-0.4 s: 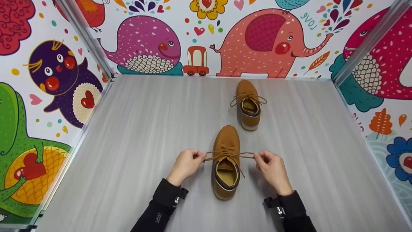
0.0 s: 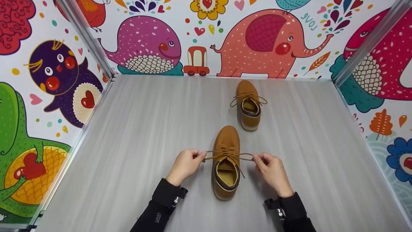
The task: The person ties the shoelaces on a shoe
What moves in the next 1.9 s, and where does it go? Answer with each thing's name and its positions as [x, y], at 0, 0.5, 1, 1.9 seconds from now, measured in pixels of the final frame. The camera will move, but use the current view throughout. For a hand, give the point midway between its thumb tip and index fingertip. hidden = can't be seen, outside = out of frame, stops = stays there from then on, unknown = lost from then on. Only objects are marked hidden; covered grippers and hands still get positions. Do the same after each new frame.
tan lace-up shoe: [226, 162] [226, 162] [226, 159] [223, 112]
left hand: [205, 161] [214, 169] [219, 172] [218, 124]
right hand: [252, 162] [239, 181] [235, 175] [232, 124]

